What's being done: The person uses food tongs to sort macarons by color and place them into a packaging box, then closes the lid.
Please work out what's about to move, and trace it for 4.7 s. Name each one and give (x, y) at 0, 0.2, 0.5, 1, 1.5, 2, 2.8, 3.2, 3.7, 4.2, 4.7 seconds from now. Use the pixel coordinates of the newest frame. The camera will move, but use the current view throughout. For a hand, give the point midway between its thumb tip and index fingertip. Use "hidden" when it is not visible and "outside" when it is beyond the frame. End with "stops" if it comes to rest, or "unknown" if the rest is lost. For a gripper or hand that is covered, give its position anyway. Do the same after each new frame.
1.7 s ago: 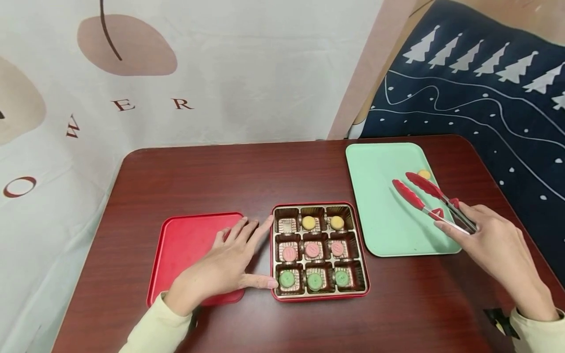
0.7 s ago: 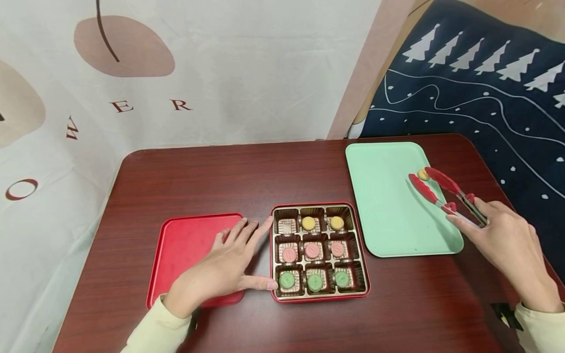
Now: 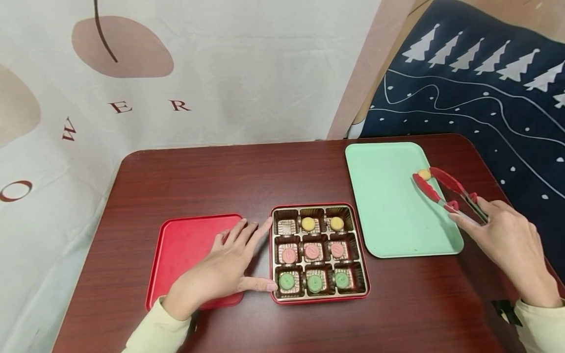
red-tipped metal food tongs: (463, 202) (462, 201) (460, 200) (456, 200) (456, 202) (448, 202) (410, 207) (397, 212) (380, 219) (363, 225) (347, 230)
yellow macaron: (424, 175) (424, 174) (422, 174) (419, 176) hidden hidden hidden hidden (335, 196) (318, 203) (301, 211)
right hand: (457, 212) (457, 212) (456, 216) (451, 214) (453, 210) (445, 210) (406, 217) (392, 221) (372, 227) (357, 233) (341, 239)

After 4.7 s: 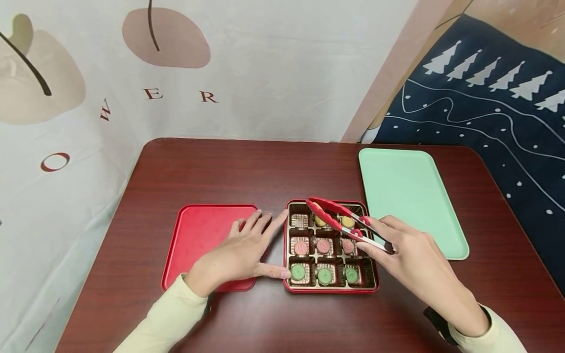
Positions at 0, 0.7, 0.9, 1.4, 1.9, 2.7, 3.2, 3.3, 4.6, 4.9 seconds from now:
red-tipped metal food tongs: (360, 227) (349, 234) (349, 234) (369, 229) (401, 227) (443, 224) (467, 225) (472, 225) (508, 231) (507, 233)
yellow macaron: (316, 207) (306, 215) (305, 215) stops
right hand: (354, 234) (341, 239) (343, 239) (361, 234) (391, 232) (437, 229) (459, 230) (463, 231) (491, 244) (490, 247)

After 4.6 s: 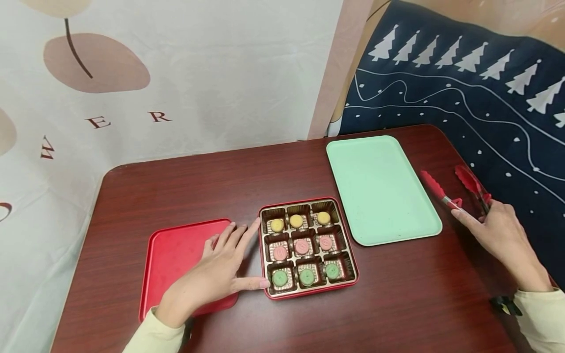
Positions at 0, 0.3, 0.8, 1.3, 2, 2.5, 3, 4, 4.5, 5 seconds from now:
red square box lid: (189, 268) (189, 268) (189, 268) (189, 268) (189, 268) (189, 268) (189, 268) (195, 269) (195, 265) (198, 249)
right hand: (461, 218) (461, 221) (465, 225) (469, 214) (404, 203) (378, 211) (367, 219) (348, 227) stops

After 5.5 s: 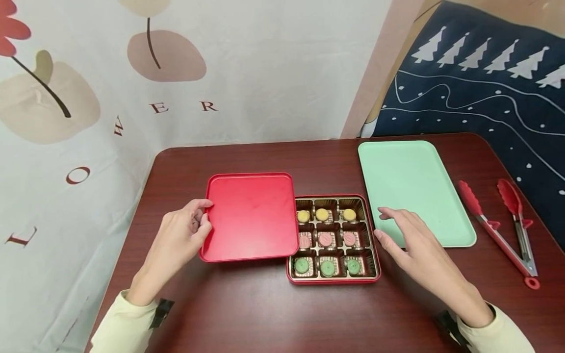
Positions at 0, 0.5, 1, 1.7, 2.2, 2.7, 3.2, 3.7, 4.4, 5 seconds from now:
red square box lid: (251, 217) (290, 210) (310, 215) (324, 198) (331, 184) (339, 189) (334, 208) (330, 226) (332, 237) (331, 239)
left hand: (202, 213) (241, 204) (260, 207) (268, 191) (274, 192) (276, 191) (280, 198) (286, 225) (284, 238) (283, 275)
right hand: (370, 222) (365, 218) (354, 211) (360, 195) (370, 190) (370, 198) (373, 209) (359, 229) (362, 239) (368, 271)

